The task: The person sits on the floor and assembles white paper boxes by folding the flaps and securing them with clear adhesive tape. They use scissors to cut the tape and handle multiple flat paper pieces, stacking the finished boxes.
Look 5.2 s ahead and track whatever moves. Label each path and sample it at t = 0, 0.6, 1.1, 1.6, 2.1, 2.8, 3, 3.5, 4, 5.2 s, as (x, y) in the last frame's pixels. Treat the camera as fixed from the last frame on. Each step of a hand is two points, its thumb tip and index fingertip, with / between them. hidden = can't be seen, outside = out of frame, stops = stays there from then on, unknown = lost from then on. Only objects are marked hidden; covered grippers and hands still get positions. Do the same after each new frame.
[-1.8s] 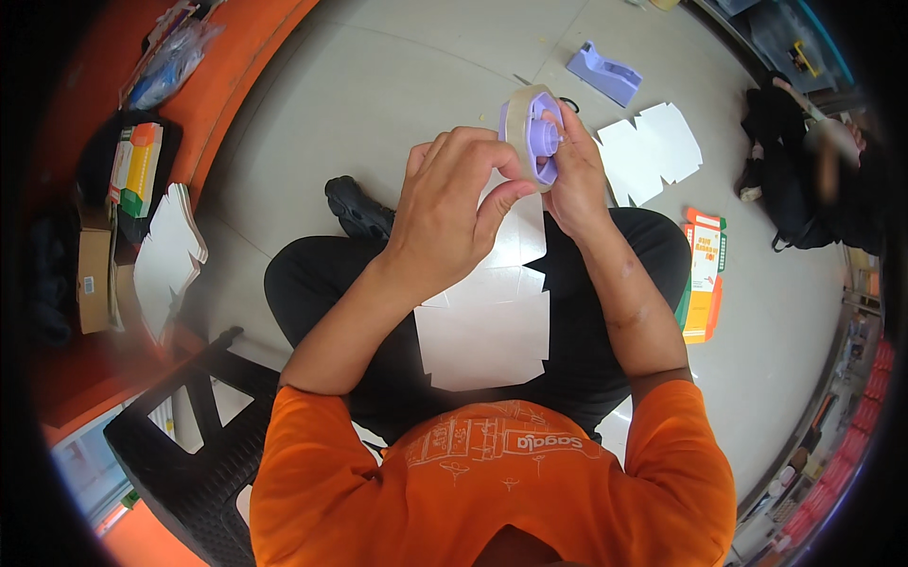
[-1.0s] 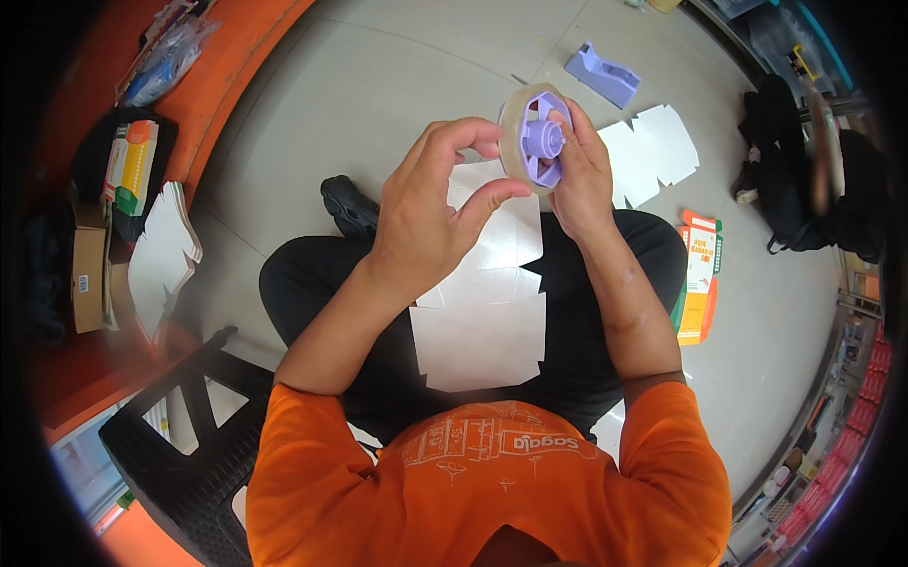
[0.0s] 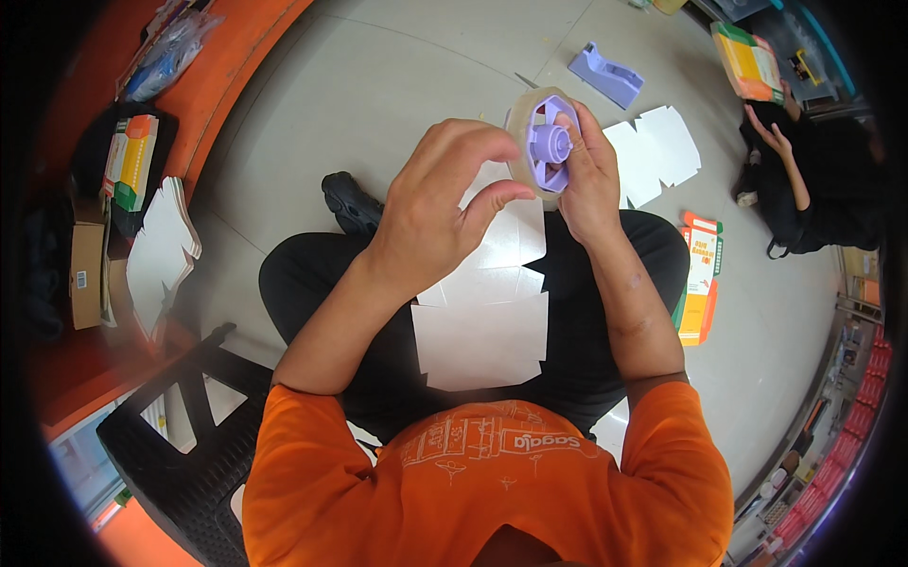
clear tape roll with purple core: (543, 143) (515, 183) (494, 220) (499, 209) (510, 211) (516, 219) (515, 217) (512, 216) (510, 215) (513, 154)
left hand: (523, 193)/(514, 152) (467, 203)/(486, 165) (447, 243)/(475, 224) (470, 219)/(480, 206) (487, 239)/(498, 190) (496, 228)/(513, 189) (496, 225)/(514, 186) (491, 218)/(511, 181) (492, 210)/(510, 174) (474, 160)/(471, 142)
right hand: (561, 117)/(543, 97) (523, 153)/(493, 143) (504, 188)/(480, 184) (511, 157)/(496, 153) (528, 235)/(524, 201) (524, 233)/(534, 203) (518, 230)/(533, 199) (515, 225)/(532, 198) (511, 217)/(526, 192) (496, 182)/(514, 158)

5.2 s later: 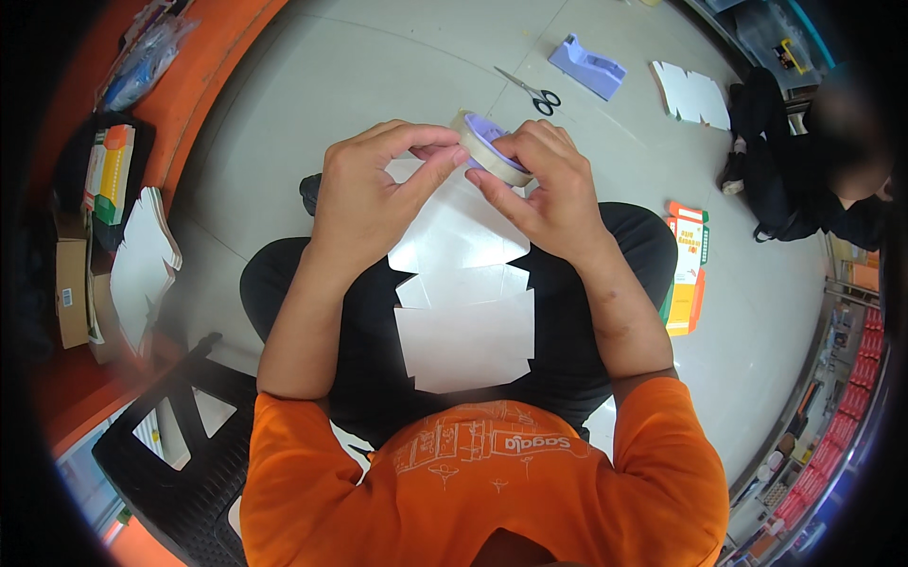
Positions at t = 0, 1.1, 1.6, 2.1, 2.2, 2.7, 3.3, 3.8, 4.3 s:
clear tape roll with purple core: (495, 150) (487, 147) (482, 165) (486, 165) (485, 167) (496, 210) (473, 243) (459, 232) (454, 229)
left hand: (454, 158)/(450, 139) (447, 150)/(442, 137) (439, 147)/(436, 149) (457, 154)/(453, 143) (456, 150)/(450, 144) (457, 131)/(447, 131) (444, 125)/(436, 129) (448, 133)/(445, 142) (452, 135)/(445, 147)
right hand: (477, 180)/(496, 154) (473, 181)/(485, 155) (468, 184)/(480, 154) (470, 182)/(485, 153) (471, 182)/(486, 153) (489, 208)/(501, 171) (472, 224)/(481, 201) (455, 213)/(471, 212) (449, 214)/(466, 216)

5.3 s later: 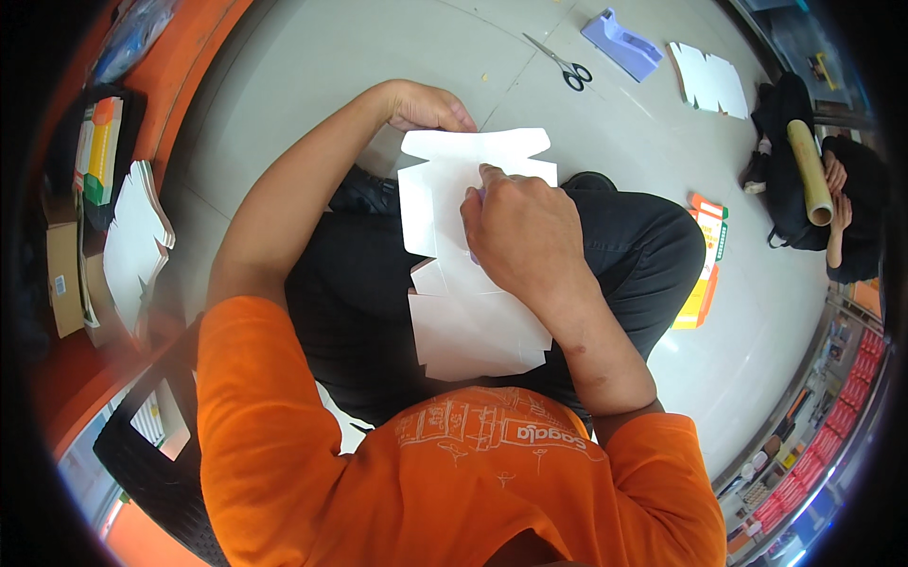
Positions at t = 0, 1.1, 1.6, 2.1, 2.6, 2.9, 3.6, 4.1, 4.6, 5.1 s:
clear tape roll with purple core: (480, 220) (480, 215) (484, 234) (484, 234) (487, 236) (488, 237) (498, 232) stops
black-handled scissors: (563, 65) (563, 65) (563, 65) (563, 65) (563, 65) (563, 65) (563, 65) (557, 68) (602, 89) (574, 170)
left hand: (468, 145)/(473, 152) (473, 138)/(482, 148) (488, 143)/(472, 144) (487, 153)/(470, 148) (484, 148)/(464, 140) (464, 255)/(448, 208) (516, 268)/(484, 245) stops
right hand: (484, 203)/(498, 206) (480, 208)/(492, 216) (487, 207)/(500, 217) (485, 209)/(497, 222) (489, 209)/(498, 221) (481, 214)/(485, 217) (579, 70)/(582, 63) (572, 87)/(576, 67) (626, 104)/(618, 108) (608, 178)/(610, 199)

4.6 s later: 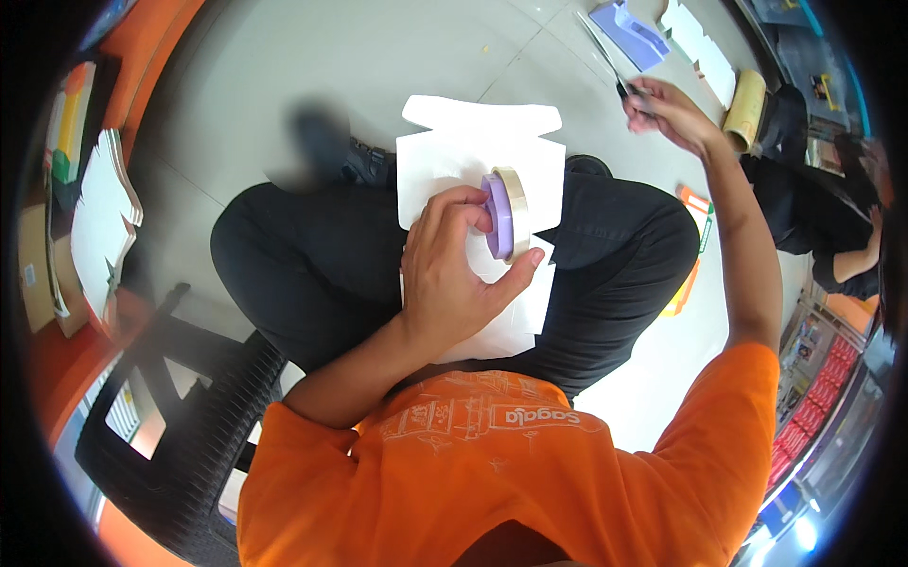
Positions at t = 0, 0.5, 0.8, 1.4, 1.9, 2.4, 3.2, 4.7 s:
clear tape roll with purple core: (505, 214) (505, 212) (505, 213) (502, 239) (376, 162) (387, 151) (396, 163) (552, 340)
black-handled scissors: (617, 77) (587, 156) (571, 145) (604, 80) (536, 80) (550, 92) stops
left hand: (521, 252)/(492, 225) (523, 252)/(493, 223) (532, 256)/(491, 226) (511, 271)/(483, 239) (382, 184)/(364, 156) (392, 175)/(378, 149) (400, 200)/(381, 149) (531, 264)/(511, 273)
right hand: (639, 95)/(627, 96) (621, 168)/(615, 188) (604, 159)/(601, 176) (609, 104)/(620, 111) (566, 91)/(562, 88) (532, 64)/(530, 60) (660, 141)/(670, 131) (558, 368)/(575, 357)

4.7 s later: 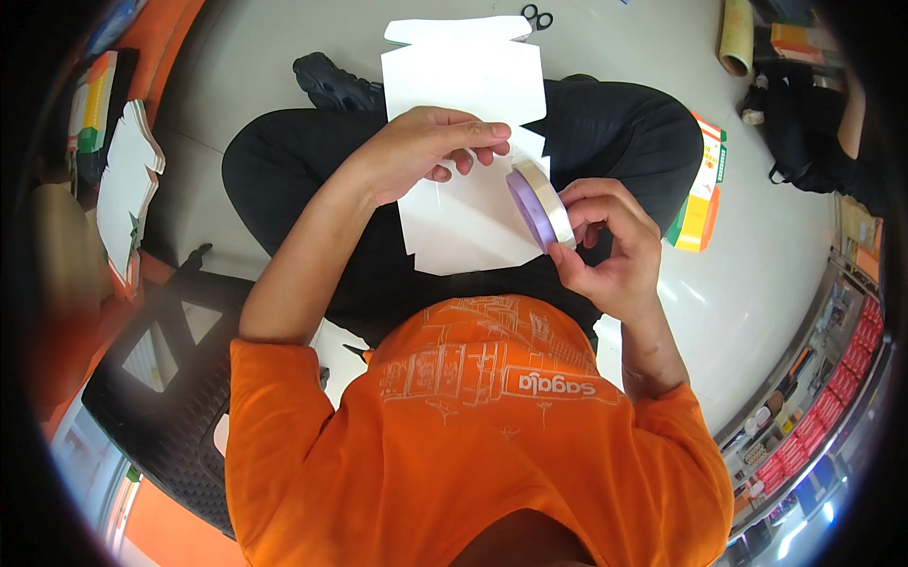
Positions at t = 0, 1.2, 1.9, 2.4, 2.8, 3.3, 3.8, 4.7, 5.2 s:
clear tape roll with purple core: (541, 207) hidden hidden hidden hidden hidden hidden hidden (524, 297)
left hand: (506, 132)/(496, 156) (487, 230)/(476, 225) (476, 242)/(470, 237) (474, 240)/(468, 235) (475, 237)/(468, 232) (475, 245)/(477, 237) (463, 262)/(444, 226) (432, 211)/(431, 194) (429, 189)/(440, 180)
right hand: (554, 243)/(568, 221) (510, 318)/(510, 293) (484, 327)/(488, 327) (478, 328)/(484, 325) (475, 325)/(483, 322) (475, 323)/(483, 323) (476, 321)/(482, 320) (482, 324)/(488, 285) (502, 310)/(510, 280)

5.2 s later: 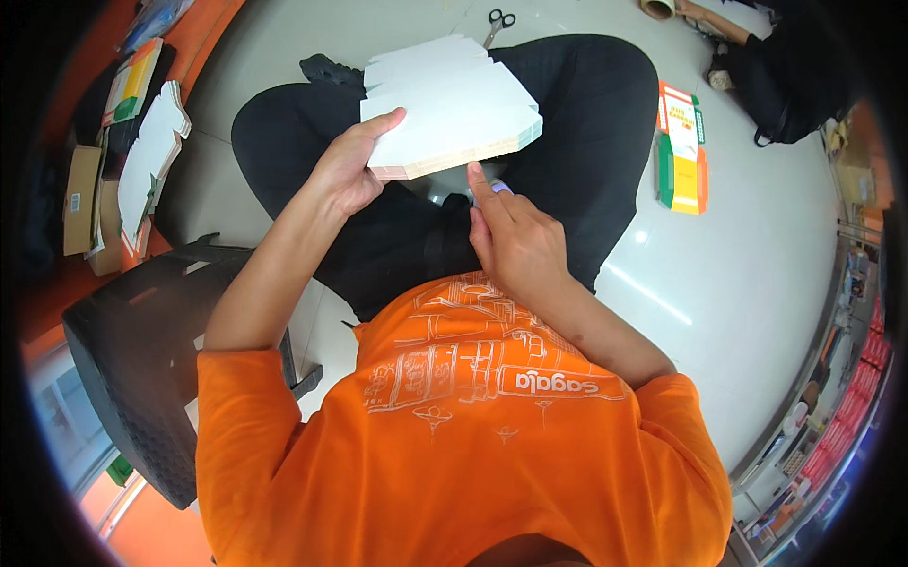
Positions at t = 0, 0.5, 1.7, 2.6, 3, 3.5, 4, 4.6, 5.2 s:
clear tape roll with purple core: (495, 194) (488, 139) (472, 151) stops
stack of flat white box blanks: (445, 102) (445, 92) (442, 95) (437, 102) (441, 101) (431, 99) stops
black-handled scissors: (495, 30) (495, 30) (495, 30) hidden hidden (604, 155) (544, 117) (503, 127) (506, 179)
left hand: (401, 107)/(415, 114) (396, 93)/(411, 102) (388, 91)/(408, 107) (388, 90)/(404, 107) (385, 87)/(401, 102) stops
right hand: (477, 216)/(475, 168) (472, 164)/(471, 129) (533, 5)/outside (520, 21)/(518, 12) (642, 32)/(649, 23) (650, 180)/(645, 162) (597, 132)/(593, 103) (566, 135)/(569, 117) (559, 178)/(554, 173)

